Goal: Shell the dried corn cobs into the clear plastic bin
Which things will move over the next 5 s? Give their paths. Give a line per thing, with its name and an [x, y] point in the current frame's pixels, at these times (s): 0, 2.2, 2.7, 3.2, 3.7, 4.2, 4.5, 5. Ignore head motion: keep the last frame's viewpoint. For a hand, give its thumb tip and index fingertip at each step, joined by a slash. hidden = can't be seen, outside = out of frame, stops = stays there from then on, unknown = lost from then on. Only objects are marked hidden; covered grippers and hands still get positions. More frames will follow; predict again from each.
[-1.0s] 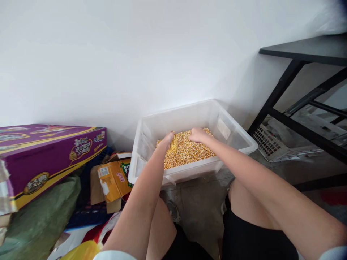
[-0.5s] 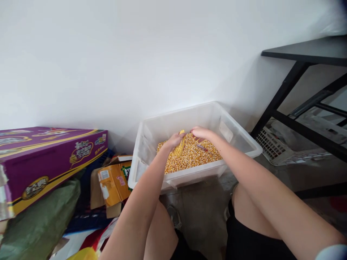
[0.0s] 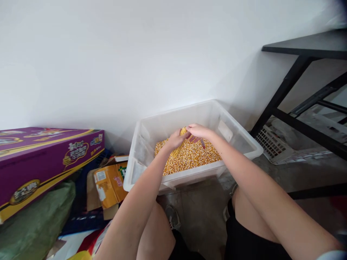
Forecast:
yellow dried corn cob: [181, 139] [179, 132] [182, 129] [179, 134] [178, 141] [181, 142] [184, 144] [178, 142]
left hand: [183, 128]/[180, 129] [173, 122]/[181, 130] [185, 130]/[184, 131] [176, 139]/[176, 133] [175, 146]/[176, 144] [180, 143]/[180, 139] [182, 146]/[182, 143] [175, 151]/[175, 146]
right hand: [185, 129]/[185, 133] [175, 119]/[177, 126] unknown

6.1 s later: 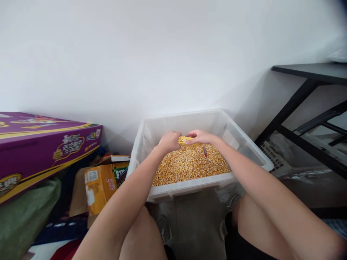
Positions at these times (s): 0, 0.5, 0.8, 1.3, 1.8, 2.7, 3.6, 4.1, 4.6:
yellow dried corn cob: [185, 140] [183, 150] [182, 149] [185, 148] [186, 148] [186, 146] [187, 143] [188, 140] [186, 146]
left hand: [180, 145]/[180, 141] [174, 151]/[181, 147] [174, 151]/[180, 146] [177, 148]/[179, 147] [178, 148]/[180, 145] [176, 146]/[179, 142] [178, 140]/[179, 138] [178, 138]/[179, 136] [175, 146]/[178, 142]
right hand: [186, 144]/[184, 139] [179, 148]/[180, 150] [180, 144]/[183, 151] [177, 146]/[181, 148] [177, 149]/[179, 148] [177, 141]/[182, 147] [177, 140]/[179, 141] [183, 135]/[181, 141] [177, 145]/[182, 145]

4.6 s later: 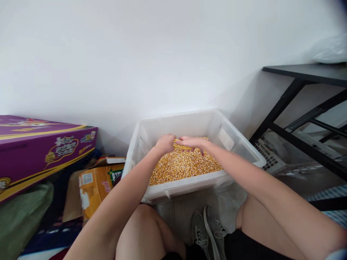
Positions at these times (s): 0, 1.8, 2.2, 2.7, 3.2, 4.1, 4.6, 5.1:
yellow dried corn cob: [183, 145] [189, 129] [187, 132] [185, 133] [180, 131] stops
left hand: [172, 146]/[175, 142] [196, 146]/[187, 126] [194, 146]/[193, 134] unknown
right hand: [174, 145]/[179, 145] [193, 116]/[189, 126] [189, 119]/[187, 130] [185, 121]/[186, 133] [178, 129]/[180, 136] [176, 133]/[177, 141] [176, 134]/[178, 142] [179, 133]/[179, 140]

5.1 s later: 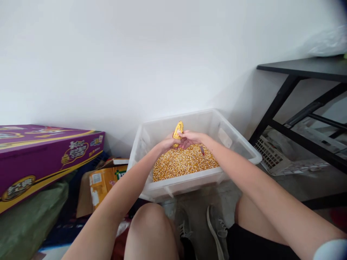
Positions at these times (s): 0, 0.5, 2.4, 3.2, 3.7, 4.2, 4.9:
yellow dried corn cob: [178, 134] [187, 130] [192, 129] [189, 130] [190, 131] [184, 136] [180, 143]
left hand: [185, 143]/[185, 137] [190, 136]/[186, 128] [189, 144]/[189, 136] [187, 143]/[185, 135] [192, 143]/[188, 135] [180, 146]/[184, 139] [176, 150]/[176, 148]
right hand: [178, 133]/[178, 140] [184, 123]/[184, 124] [194, 118]/[190, 125] [194, 117]/[189, 125] [190, 116]/[191, 126] [180, 131]/[183, 133] [183, 146]/[182, 144]

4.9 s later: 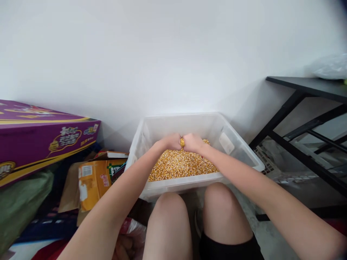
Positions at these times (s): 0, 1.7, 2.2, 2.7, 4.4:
yellow dried corn cob: [182, 143] [184, 141] [190, 141] hidden [175, 141]
left hand: [177, 149]/[178, 148] [179, 144]/[182, 139] [181, 138]/[183, 135] unknown
right hand: [184, 146]/[184, 144] [187, 151]/[188, 147] [184, 134]/[184, 140] [181, 126]/[175, 133] [170, 135]/[171, 143]

